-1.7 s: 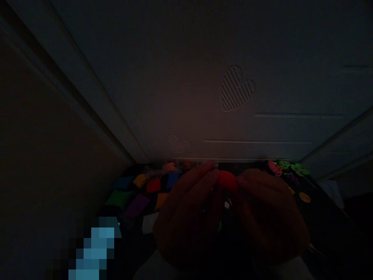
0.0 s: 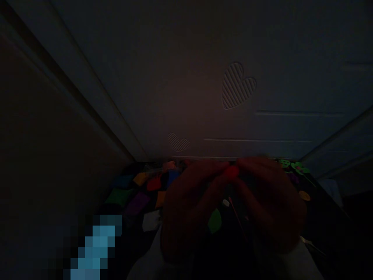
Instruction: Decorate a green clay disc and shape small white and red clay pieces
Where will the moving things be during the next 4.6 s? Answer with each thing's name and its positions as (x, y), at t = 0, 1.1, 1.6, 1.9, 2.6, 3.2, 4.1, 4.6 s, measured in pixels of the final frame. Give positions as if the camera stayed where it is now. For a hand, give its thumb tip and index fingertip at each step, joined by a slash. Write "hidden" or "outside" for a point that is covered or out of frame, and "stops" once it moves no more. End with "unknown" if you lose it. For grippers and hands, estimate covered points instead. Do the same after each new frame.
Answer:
small red clay piece: (233, 171) (235, 177) (229, 175) (230, 174) (231, 175) (218, 166) (229, 167) (233, 169)
left hand: (225, 177)/(234, 166) (234, 187)/(236, 170) (229, 179)/(232, 169) (233, 180)/(223, 160) (232, 181)/(229, 171) (209, 157)/(215, 156) (224, 168)/(227, 160) (232, 179)/(236, 165)
right hand: (234, 182)/(234, 166) (239, 180)/(234, 172) (235, 181)/(231, 171) (235, 180)/(230, 167) (237, 180)/(231, 167) (247, 176)/(246, 173) (240, 177)/(242, 156) (235, 176)/(232, 166)

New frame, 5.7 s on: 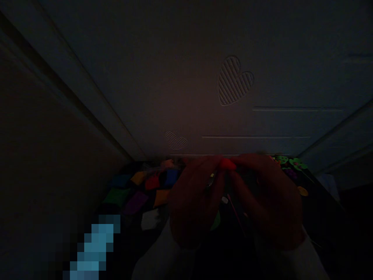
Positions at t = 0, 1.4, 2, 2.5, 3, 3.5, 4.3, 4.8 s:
left hand: (219, 170)/(223, 159) (216, 171)/(218, 157) (222, 172)/(226, 160) (229, 174)/(230, 160) (226, 172)/(232, 161) (226, 174)/(226, 159) (218, 171)/(218, 162) (220, 173)/(222, 162)
right hand: (231, 175)/(228, 163) (231, 175)/(228, 166) (229, 171)/(230, 159) (233, 171)/(236, 156) (231, 169)/(227, 161) (232, 168)/(228, 162) (228, 173)/(222, 163) (228, 172)/(222, 163)

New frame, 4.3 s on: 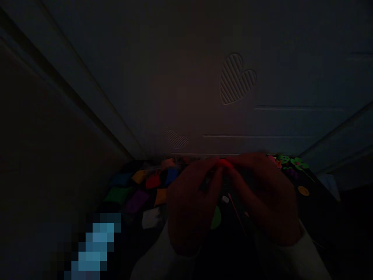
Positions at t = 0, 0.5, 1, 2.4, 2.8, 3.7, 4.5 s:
left hand: (219, 171)/(220, 162) (222, 172)/(224, 162) (221, 171)/(224, 162) (221, 170)/(221, 157) (219, 170)/(215, 150) (221, 169)/(207, 142) (222, 166)/(226, 160)
right hand: (230, 172)/(223, 162) (230, 172)/(224, 162) (233, 173)/(230, 165) (230, 175)/(224, 164) (229, 174)/(224, 165) (230, 172)/(225, 161) (231, 171)/(230, 159)

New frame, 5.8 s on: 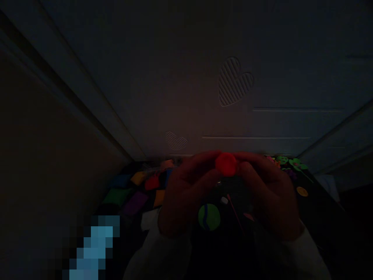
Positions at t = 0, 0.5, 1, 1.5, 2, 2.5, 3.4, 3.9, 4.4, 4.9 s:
small red clay piece: (226, 164) (225, 166) (225, 170) (226, 173) (226, 174) (228, 171) (221, 168) (222, 172) (222, 172) (219, 173)
left hand: (220, 169)/(219, 153) (221, 168)/(222, 157) (218, 164)/(222, 157) (218, 159)/(225, 157) (221, 163)/(235, 166) (225, 165)/(230, 159) (212, 156)/(222, 156) (217, 160)/(229, 175) (221, 166)/(222, 161) (215, 164)/(227, 171)
right hand: (237, 167)/(231, 156) (226, 182)/(226, 173) (227, 184)/(226, 177) (226, 186)/(227, 182) (225, 187)/(227, 180) (225, 184)/(230, 179) (223, 179)/(224, 176) (220, 185)/(224, 177) (219, 185)/(224, 176) (223, 185)/(224, 177)

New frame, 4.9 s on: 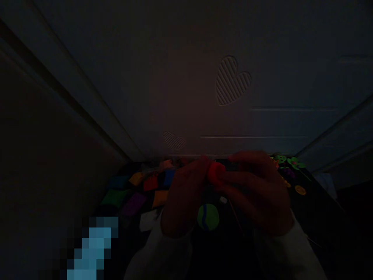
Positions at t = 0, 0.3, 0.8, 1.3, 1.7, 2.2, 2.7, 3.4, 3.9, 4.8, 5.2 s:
small red clay piece: (216, 173) (220, 172) (217, 171) (224, 163) (219, 160) (218, 159) (219, 161) (222, 160) (219, 163) stops
left hand: (213, 164)/(223, 171) (214, 161)/(223, 167) (214, 160)/(224, 164) (216, 162)/(222, 165) (212, 157)/(215, 167) (211, 155)/(216, 164) (214, 159)/(216, 164) (217, 158)/(220, 173) (210, 155)/(214, 167) (212, 158)/(212, 167) (213, 159)/(213, 171)
right hand: (220, 185)/(221, 177) (220, 188)/(223, 176) (222, 185)/(222, 175) (231, 166)/(228, 162) (226, 162)/(220, 166) (225, 163)/(226, 145) (219, 171)/(219, 154) (222, 172)/(226, 154) (221, 175)/(222, 155) (218, 177)/(217, 155) (220, 173)/(218, 156)

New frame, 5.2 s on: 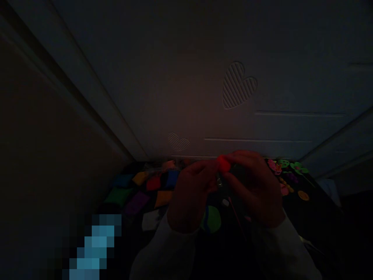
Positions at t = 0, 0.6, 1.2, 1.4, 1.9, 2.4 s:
small red clay piece: (224, 164) (229, 166) (229, 165) (227, 165) (229, 169) (230, 173)
left hand: (219, 161)/(219, 173) (222, 164)/(226, 170) (221, 163)/(221, 157) (225, 167)/(223, 156) (226, 169)/(226, 158) (224, 164)/(229, 160)
right hand: (226, 175)/(225, 159) (236, 169)/(232, 165) (236, 171)/(234, 168) (230, 175)/(228, 168) (230, 185)/(229, 172) (231, 186)/(229, 173)

